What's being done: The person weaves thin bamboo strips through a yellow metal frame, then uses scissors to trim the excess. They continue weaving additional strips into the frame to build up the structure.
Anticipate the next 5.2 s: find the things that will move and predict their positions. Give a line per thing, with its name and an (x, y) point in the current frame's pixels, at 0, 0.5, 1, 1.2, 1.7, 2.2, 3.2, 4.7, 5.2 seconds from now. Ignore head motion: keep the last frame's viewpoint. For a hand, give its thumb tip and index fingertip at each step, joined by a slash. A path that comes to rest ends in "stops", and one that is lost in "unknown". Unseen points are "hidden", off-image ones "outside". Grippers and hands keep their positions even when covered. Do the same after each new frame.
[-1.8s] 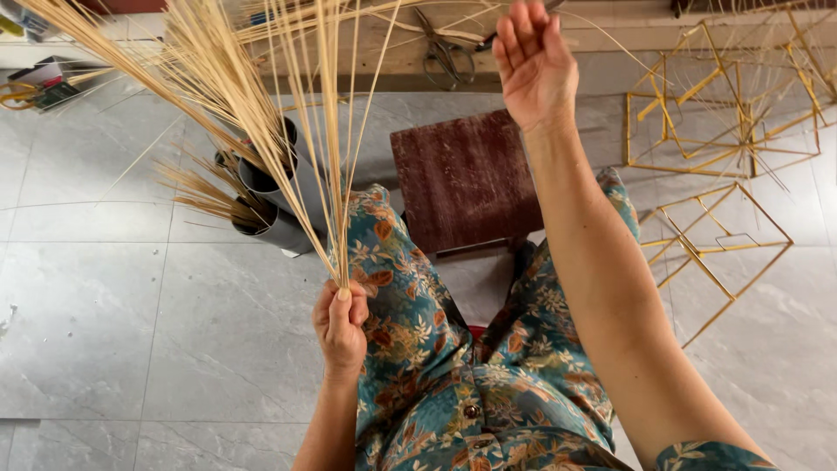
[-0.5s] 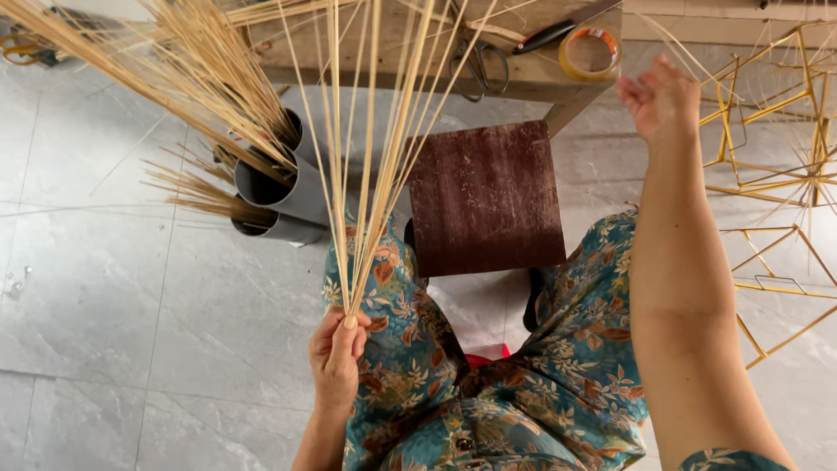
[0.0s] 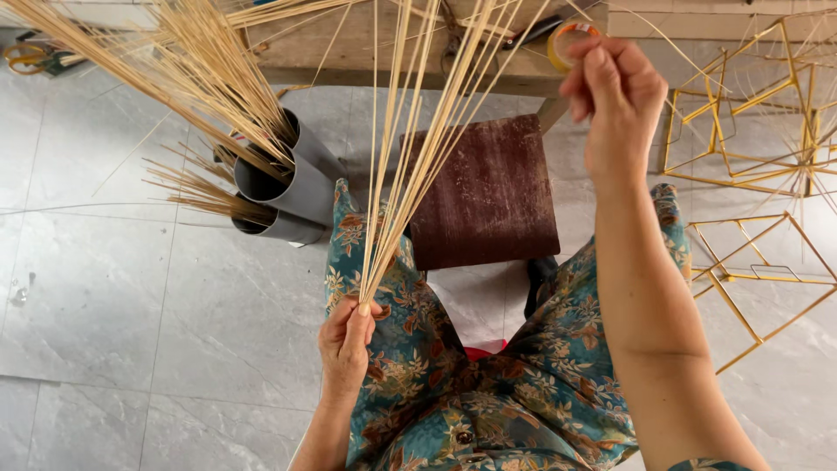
bundle of thin bamboo strips: (403, 177) (431, 180) (437, 183) (429, 188) (434, 185) (423, 187) (414, 196) (443, 198) (449, 190)
left hand: (362, 304)/(377, 314) (373, 306)/(386, 314) (377, 303)/(389, 313) (376, 304)/(388, 314) (376, 305)/(389, 315) (372, 301)/(386, 314) (369, 297)/(383, 312) (382, 302)/(394, 313) (383, 303)/(395, 312)
right hand: (595, 51)/(572, 58) (503, 137)/(494, 100) (474, 164)/(463, 159) (467, 162)/(466, 167) (493, 136)/(481, 117) (482, 144)/(480, 152) (485, 148)/(478, 156) (489, 137)/(476, 123) (706, 51)/(690, 80)

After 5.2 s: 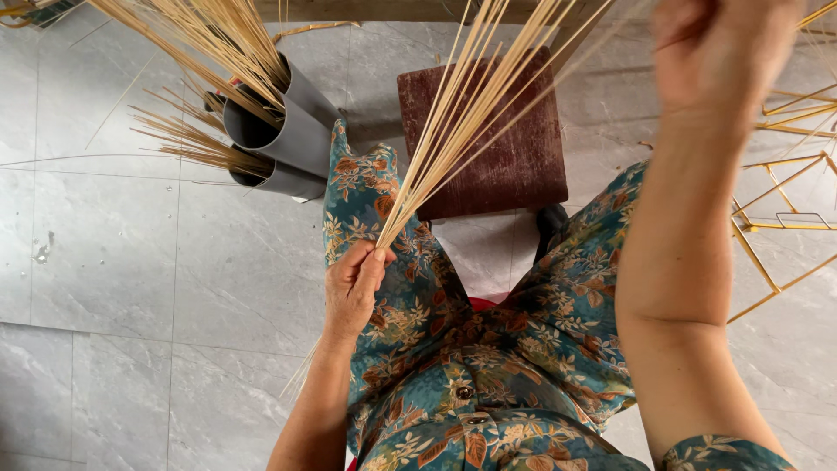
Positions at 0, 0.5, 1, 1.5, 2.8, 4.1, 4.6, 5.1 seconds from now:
bundle of thin bamboo strips: (447, 128) (444, 133) (448, 132) (451, 128) (460, 125) (466, 120) (376, 100) (350, 102)
left hand: (379, 249)/(392, 259) (377, 249)/(390, 261) (378, 249)/(392, 261) (380, 249)/(392, 260) (382, 249)/(395, 260) (377, 251)/(391, 260) (344, 240)/(360, 253) (337, 248)/(353, 258)

